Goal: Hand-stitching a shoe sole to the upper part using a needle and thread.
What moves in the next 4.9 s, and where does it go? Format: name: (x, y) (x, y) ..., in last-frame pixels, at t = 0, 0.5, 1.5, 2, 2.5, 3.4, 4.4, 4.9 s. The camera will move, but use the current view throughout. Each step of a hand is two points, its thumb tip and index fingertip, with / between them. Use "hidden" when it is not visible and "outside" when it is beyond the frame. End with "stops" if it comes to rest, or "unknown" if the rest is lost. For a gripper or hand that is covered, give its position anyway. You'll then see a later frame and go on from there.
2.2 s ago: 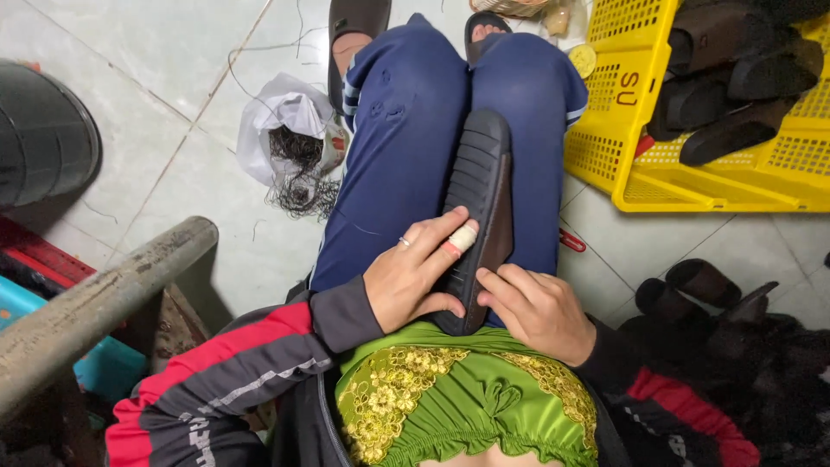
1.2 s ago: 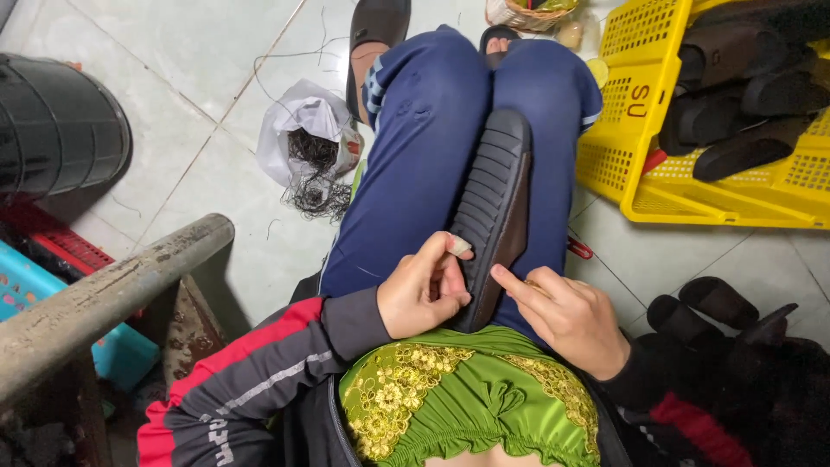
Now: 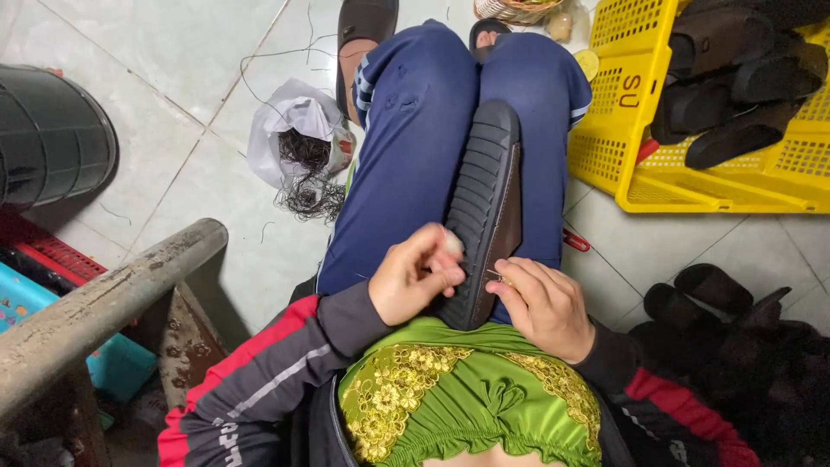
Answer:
brown slide sandal with black ribbed sole: (484, 214) (496, 208) (500, 203) (492, 202) (481, 217) (485, 220) (494, 218) (494, 214)
wooden-handled stitching awl: (506, 278) (592, 284) (518, 287) (514, 287) (746, 286) (539, 283) (516, 277) (538, 277)
thin dark stitching thread: hidden (517, 272) (496, 279) (491, 278) (500, 274) hidden hidden hidden
left hand: (461, 276)/(455, 253) (495, 286)/(499, 246) (501, 294)/(490, 291) (500, 295)/(490, 291) (452, 277)/(435, 264) (450, 225)/(459, 174) (487, 299)/(496, 206) (493, 296)/(488, 208)
right hand: (491, 283)/(495, 258) (586, 297)/(544, 263) (528, 289)/(512, 287) (522, 290)/(506, 287) (712, 287)/(696, 261) (525, 289)/(506, 257) (502, 283)/(496, 254) (527, 289)/(501, 258)

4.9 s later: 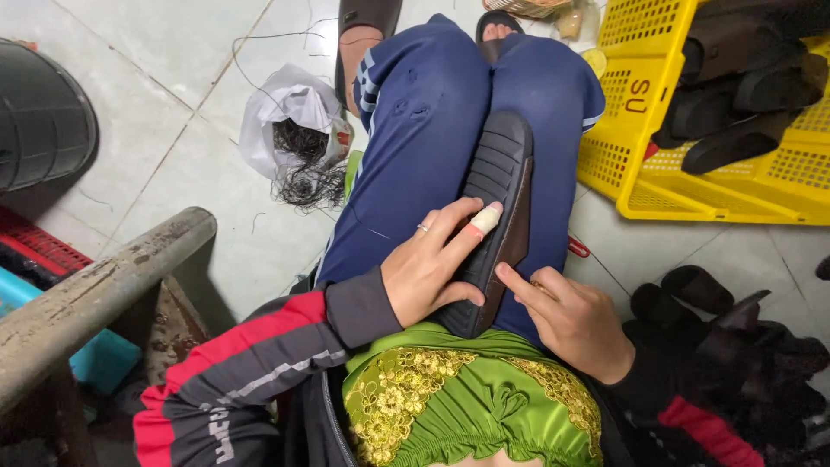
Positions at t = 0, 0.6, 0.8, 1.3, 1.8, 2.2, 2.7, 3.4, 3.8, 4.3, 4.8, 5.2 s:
wooden-handled stitching awl: (534, 285) (515, 286) (511, 288) (586, 301) (558, 298) (540, 293) (539, 289) (516, 283) (521, 284) (522, 284) (528, 281) (514, 279)
thin dark stitching thread: hidden (372, 267) (374, 266) (380, 262) (508, 279) (460, 259) (397, 231) hidden hidden hidden hidden hidden
left hand: (489, 305)/(490, 217) (473, 312)/(467, 310) (470, 289)/(471, 268) (489, 294)/(497, 246) (461, 293)/(455, 293) (389, 227)/(411, 193) (488, 297)/(492, 221) (484, 306)/(480, 237) (476, 320)/(464, 316) (445, 299)/(428, 292) (491, 301)/(468, 260) (491, 301)/(471, 251)
right hand: (522, 296)/(498, 265) (508, 294)/(508, 264) (503, 295)/(504, 264) (577, 307)/(538, 280) (545, 300)/(540, 281) (526, 297)/(506, 269) (533, 294)/(505, 267) (505, 291)/(493, 270) (509, 290)/(510, 264) (508, 290)/(506, 264) (512, 290)/(501, 262) (494, 283)/(495, 256)

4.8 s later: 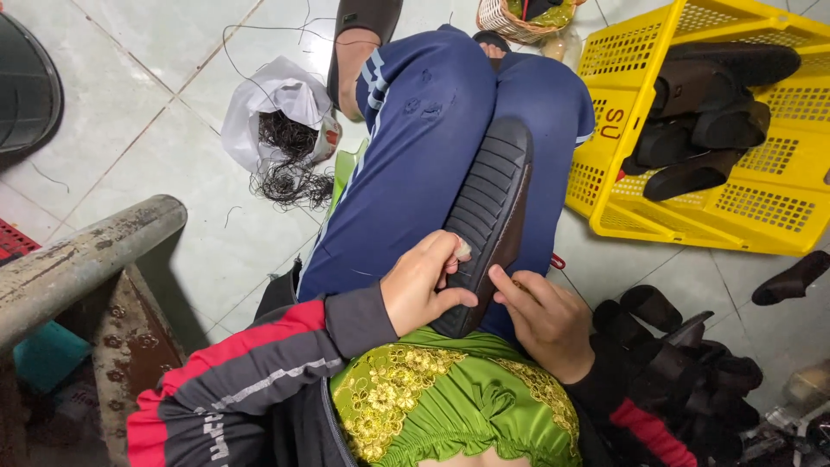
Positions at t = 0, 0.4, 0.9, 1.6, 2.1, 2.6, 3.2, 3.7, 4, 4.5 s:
brown slide sandal with black ribbed sole: (489, 224) (488, 222) (486, 228) (505, 228) (496, 226) (492, 232) (507, 222) (494, 229) stops
wooden-handled stitching awl: (516, 284) (503, 282) (503, 284) (533, 294) (600, 295) (537, 305) (538, 279) (505, 280) (505, 276) (513, 280)
left hand: (480, 302)/(459, 261) (479, 302)/(462, 254) (455, 290)/(455, 258) (509, 304)/(494, 305) (487, 308)/(465, 255) (518, 185)/(522, 215) (484, 268)/(511, 206) (483, 299)/(504, 209) (485, 295)/(460, 271) (466, 277)/(466, 245)
right hand: (500, 292)/(491, 264) (483, 286)/(486, 258) (484, 291)/(488, 266) (528, 303)/(518, 287) (590, 311)/(610, 261) (509, 300)/(504, 289) (532, 279)/(509, 257) (501, 281)/(491, 260) (494, 288)/(501, 259) (498, 283)/(499, 258)

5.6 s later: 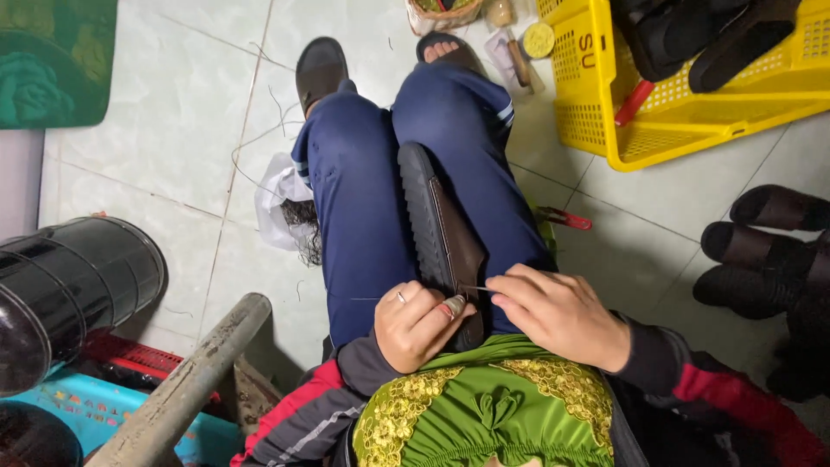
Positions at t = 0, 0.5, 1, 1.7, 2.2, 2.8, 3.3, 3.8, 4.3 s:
wooden-handled stitching awl: (493, 289) (652, 257) (531, 314) (509, 273) (487, 277) (481, 280) (528, 280) (634, 244) (538, 308)
thin dark stitching thread: (467, 288) (520, 257) (515, 313) (533, 279) (524, 287) (521, 298) (541, 306) (472, 295) (463, 299)
left hand: (470, 305)/(462, 301) (462, 306)/(428, 268) (412, 267)/(439, 286) (433, 283)/(408, 242) (459, 308)/(429, 224) (448, 285)/(432, 260) (466, 293)/(469, 282) (467, 300)/(454, 299) (467, 297)/(449, 299)
right hand: (503, 294)/(486, 282) (663, 239)/(641, 217) (501, 316)/(488, 306) (509, 279)/(466, 261) (481, 282)/(462, 266) (472, 290)/(459, 268) (534, 296)/(495, 284) (614, 262)/(594, 242) (535, 294)/(522, 299)

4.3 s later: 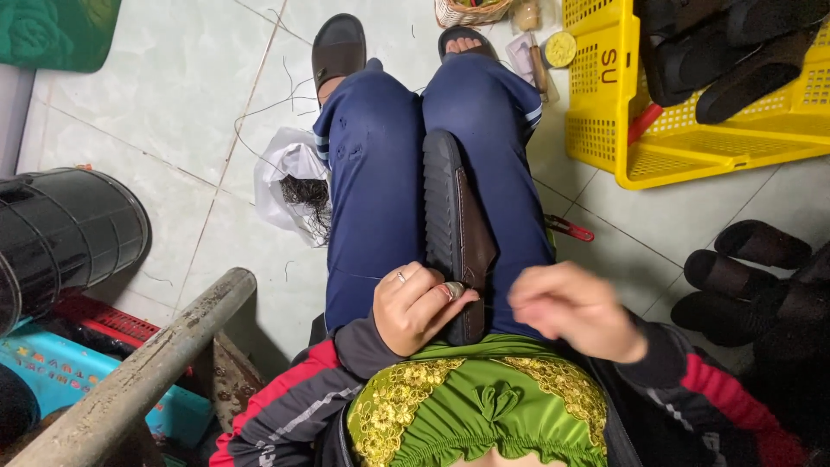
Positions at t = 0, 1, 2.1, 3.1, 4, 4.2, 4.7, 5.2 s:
wooden-handled stitching awl: (545, 306) (504, 279) (494, 265) (536, 272) (506, 280) (499, 299) (538, 303) (529, 289)
thin dark stitching thread: (469, 291) hidden hidden hidden (476, 279) (472, 285) (474, 274) hidden
left hand: (474, 290)/(455, 289) (364, 181)/(380, 217) (464, 293)/(445, 210) (466, 284)/(455, 256) (472, 297)/(462, 297) (470, 301)/(463, 296) (452, 297)/(449, 302) (421, 169)/(449, 203)
right hand: (543, 292)/(529, 296) (501, 282)/(480, 261) (501, 272)/(465, 253) (542, 279)/(499, 252) (518, 283)/(502, 269) (514, 305)/(505, 305) (509, 303)/(496, 278) (500, 283)/(484, 276)

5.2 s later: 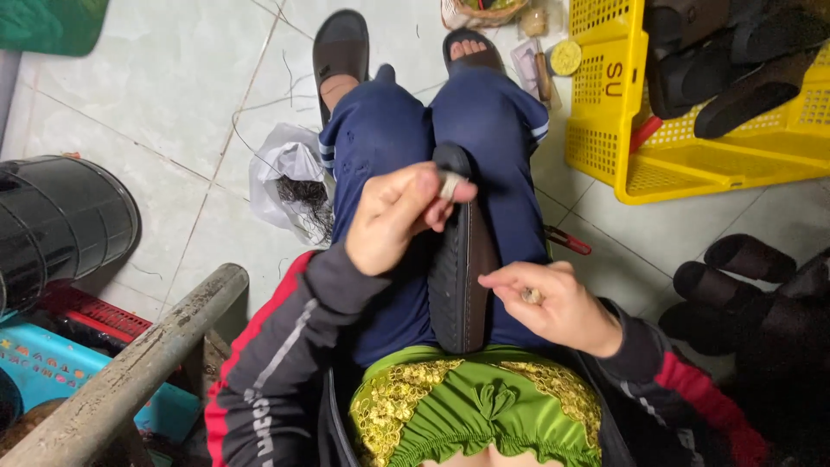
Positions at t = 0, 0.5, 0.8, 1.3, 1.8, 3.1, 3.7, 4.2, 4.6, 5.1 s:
brown slide sandal with black ribbed sole: (460, 249) (457, 245) (451, 243) (446, 238) (445, 240) (458, 246) (455, 246) (453, 245) (451, 249) (446, 245)
wooden-handled stitching awl: (528, 294) (517, 269) (493, 264) (490, 266) (528, 264) (521, 280) (526, 282) (521, 261) (509, 269) (487, 263)
left hand: (427, 173)/(453, 208) (455, 280)/(433, 222) (463, 291)/(451, 212) (435, 294)/(437, 296) (461, 276)/(454, 258) (453, 285)/(421, 280) (405, 168)/(439, 200) (462, 279)/(444, 208) (462, 289)/(450, 206) (447, 305)/(446, 302)
right hand: (498, 288)/(483, 281) (516, 271)/(477, 251) (499, 265)/(464, 251) (483, 276)/(475, 248) (531, 266)/(509, 259) (506, 295)/(508, 255) (497, 282)/(489, 259) (511, 266)/(480, 246) (508, 268)/(469, 250) (481, 266)/(474, 250)

